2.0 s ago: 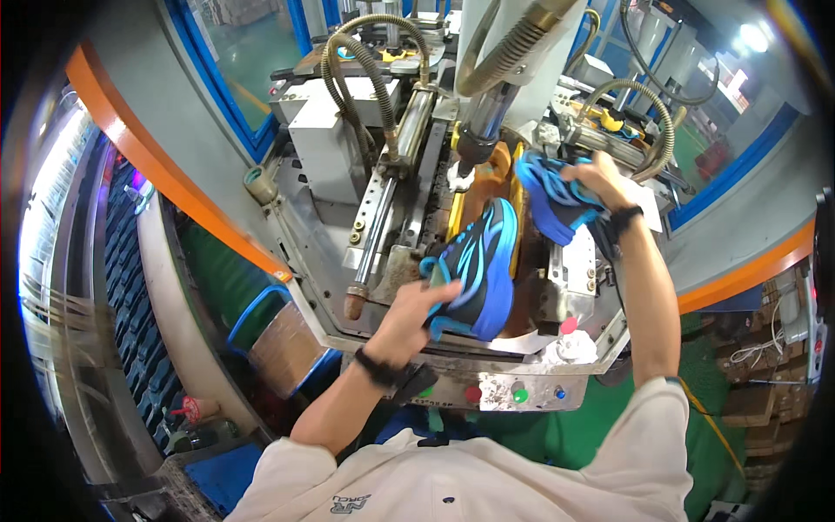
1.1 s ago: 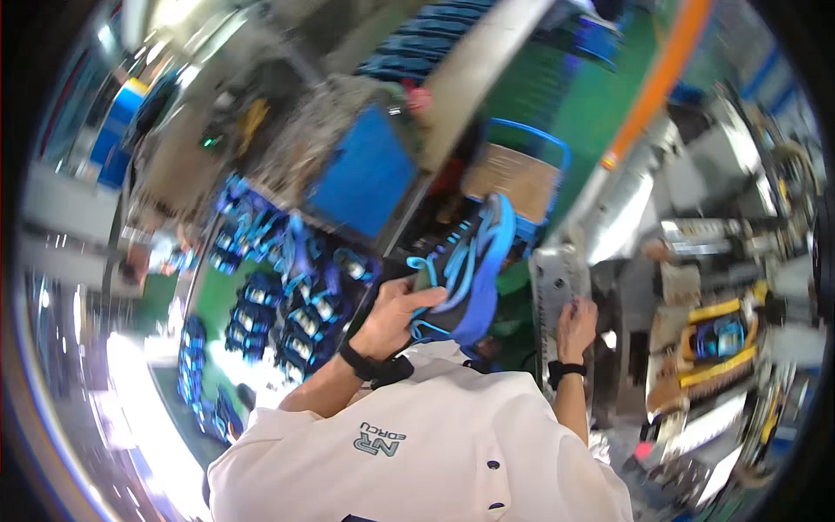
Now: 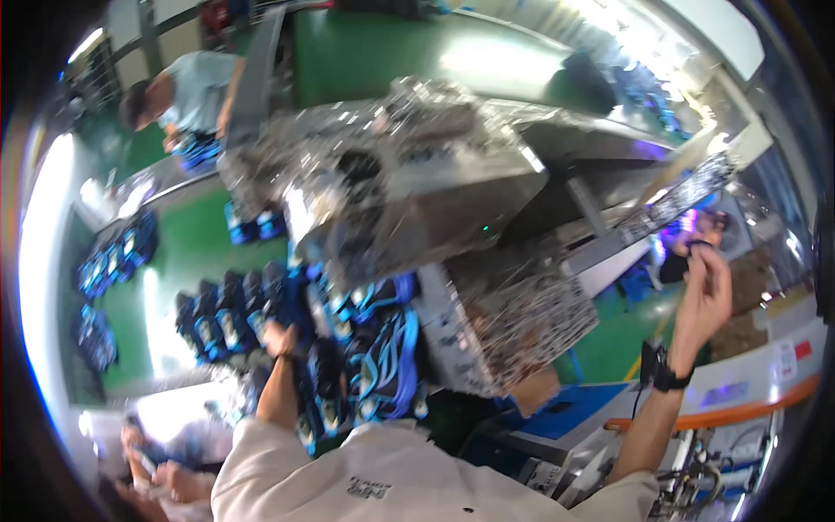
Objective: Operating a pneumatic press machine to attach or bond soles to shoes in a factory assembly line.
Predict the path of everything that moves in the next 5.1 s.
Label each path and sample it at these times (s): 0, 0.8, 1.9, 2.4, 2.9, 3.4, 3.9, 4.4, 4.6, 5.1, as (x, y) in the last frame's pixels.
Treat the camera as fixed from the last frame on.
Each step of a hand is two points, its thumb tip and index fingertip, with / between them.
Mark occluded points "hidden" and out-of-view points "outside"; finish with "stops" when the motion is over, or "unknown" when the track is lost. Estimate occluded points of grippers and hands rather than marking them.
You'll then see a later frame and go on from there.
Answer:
black and blue sneaker: hidden (370, 2) (599, 24) (624, 453) outside outside outside outside outside outside
black and blue sneaker: hidden hidden hidden outside outside outside outside (601, 498) (571, 484) (492, 499)
left hand: (291, 326)/(279, 328) (301, 318)/(277, 303) (291, 316)/(265, 296) (571, 446)/(581, 432) outside outside outside (593, 508)/(590, 495) (559, 497)/(553, 484) (476, 512)/(469, 501)
right hand: (697, 260)/(698, 252) outside outside (714, 421)/(706, 415) outside outside outside outside outside (524, 498)/(529, 494)

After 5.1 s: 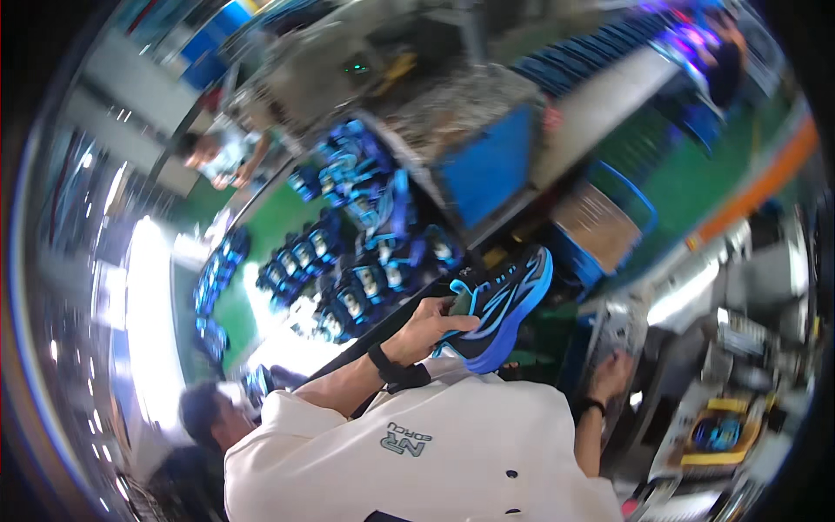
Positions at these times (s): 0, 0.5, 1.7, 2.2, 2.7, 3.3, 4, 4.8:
black and blue sneaker: (500, 309) (335, 232) (337, 222) hidden hidden hidden hidden hidden
black and blue sneaker: hidden hidden outside (438, 58) (633, 424) outside (721, 479) (725, 426)
black and blue sneaker: hidden hidden hidden (575, 4) (575, 4) (726, 472) (745, 432) (571, 293)
left hand: (474, 323)/(474, 316) (325, 246)/(330, 246) (343, 237)/(334, 247) (372, 108)/(430, 112) (609, 401)/(647, 378) (713, 452)/(714, 433) (709, 406)/(706, 402) (540, 299)/(541, 296)
right hand: (613, 359)/(618, 351) (659, 260)/(666, 255) (271, 1)/outside outside (606, 438)/(648, 440) outside (726, 489)/(723, 498) (640, 367)/(648, 364)

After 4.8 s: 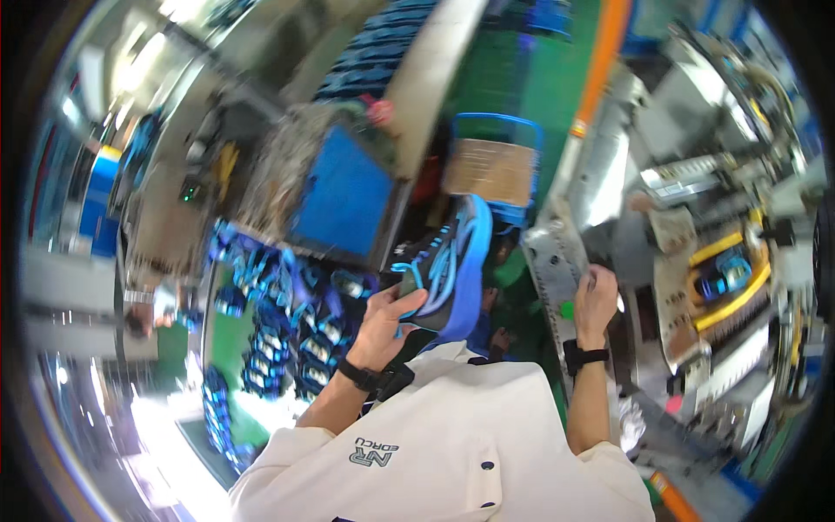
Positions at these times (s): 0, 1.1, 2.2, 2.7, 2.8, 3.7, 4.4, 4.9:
black and blue sneaker: (447, 270) (227, 294) hidden (234, 292) stops
black and blue sneaker: hidden (149, 131) (132, 173) (142, 123) (178, 134) (335, 141) (348, 180) (697, 350)
black and blue sneaker: hidden hidden hidden hidden hidden hidden (646, 283) (718, 279)
left hand: (424, 292)/(430, 285) (229, 297)/(233, 303) (130, 184)/(129, 189) (111, 168)/(101, 136) (128, 176)/(117, 140) (285, 191)/(260, 172) (287, 216)/(279, 188) (687, 290)/(685, 266)
right hand: (592, 277)/(597, 269) (367, 74)/(388, 71) (331, 107)/(348, 104) (287, 107)/(292, 80) (270, 104)/(281, 77) (278, 162)/(268, 130) (324, 192)/(345, 153) (686, 401)/(709, 390)

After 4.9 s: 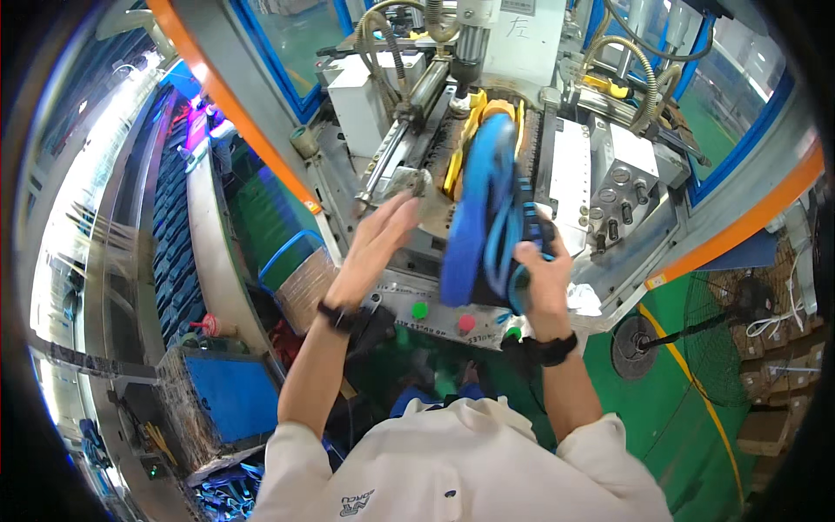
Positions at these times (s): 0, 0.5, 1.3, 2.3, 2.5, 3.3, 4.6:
black and blue sneaker: (493, 215) (622, 234) (490, 167) hidden hidden hidden hidden
black and blue sneaker: (432, 172) (492, 140) (295, 254) (270, 501) outside outside hidden
left hand: (405, 212)/(409, 200) (495, 158)/(471, 140) (287, 314)/(282, 305) (326, 508)/(315, 505) outside outside unknown
right hand: (516, 246)/(530, 215) (640, 261)/(658, 251) (486, 140)/(504, 131) (349, 271)/(346, 266) (184, 309)/(183, 304) (83, 437)/(78, 423) (187, 394)/(177, 388)

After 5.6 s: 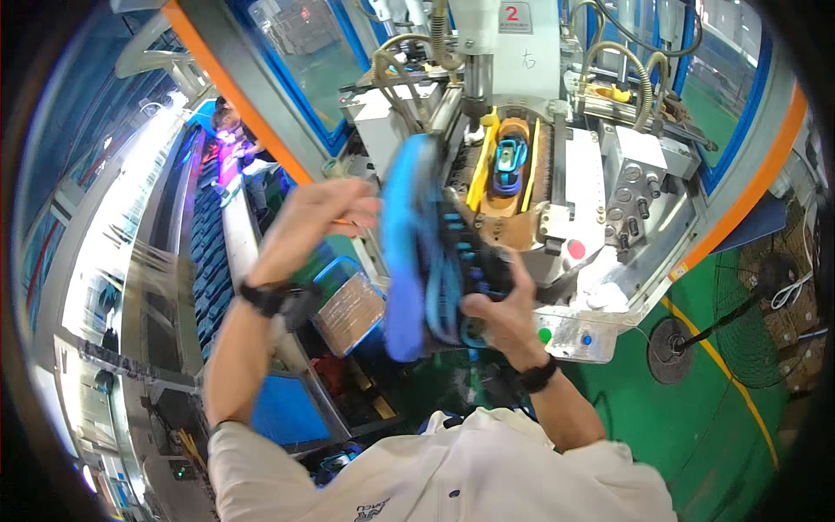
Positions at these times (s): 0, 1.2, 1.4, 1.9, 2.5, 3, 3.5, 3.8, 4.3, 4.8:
black and blue sneaker: (508, 164) (447, 197) (356, 243) (324, 316) (358, 443) outside outside stops
black and blue sneaker: (437, 251) (533, 149) (515, 174) (511, 175) (497, 173) hidden hidden hidden hidden hidden
black and blue sneaker: (304, 490) (304, 490) (304, 490) (304, 490) (304, 490) (304, 490) (304, 490) (303, 488) (294, 492) (294, 518)
left hand: (351, 184)/(368, 193) (441, 218)/(447, 217) (341, 287)/(338, 282) (334, 368)/(325, 350) (371, 461)/(374, 459) outside outside (306, 486)/(323, 492) (301, 489)/(312, 498) outside
right hand: (461, 301)/(483, 249) (539, 132)/(557, 124) (513, 150)/(525, 139) (506, 153)/(520, 141) (442, 307)/(437, 303) (359, 312)/(355, 306) (252, 398)/(251, 395) (215, 411)/(216, 407) (227, 419)/(224, 417) (227, 422)/(222, 419)

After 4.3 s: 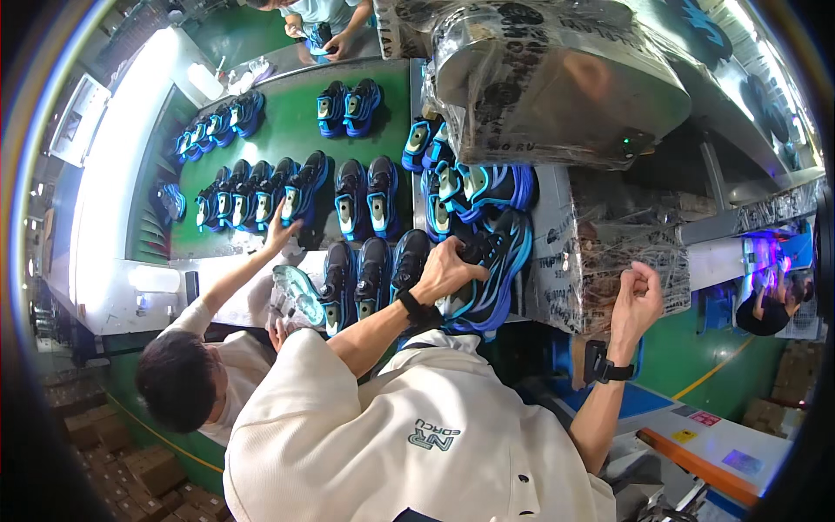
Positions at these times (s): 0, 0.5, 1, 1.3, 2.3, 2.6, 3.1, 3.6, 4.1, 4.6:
black and blue sneaker: (485, 268) (450, 273) (409, 204) (408, 212) (416, 233) (396, 184) (398, 183) (390, 186) (395, 197) (395, 197)
left hand: (484, 275)/(460, 257) (435, 281)/(423, 275) (396, 198)/(386, 204) (394, 203)/(385, 208) (402, 229)/(395, 235) (399, 182)/(384, 189) (407, 199)/(388, 191) (389, 197)/(378, 189) (392, 208)/(382, 180) (396, 201)/(391, 170)
right hand: (629, 272)/(634, 267) (627, 272)/(634, 266) (627, 275)/(633, 269) (628, 277)/(634, 270) (626, 275)/(633, 267) (628, 279)/(634, 272) (632, 279)/(637, 272) (712, 238)/(718, 228) outside unknown

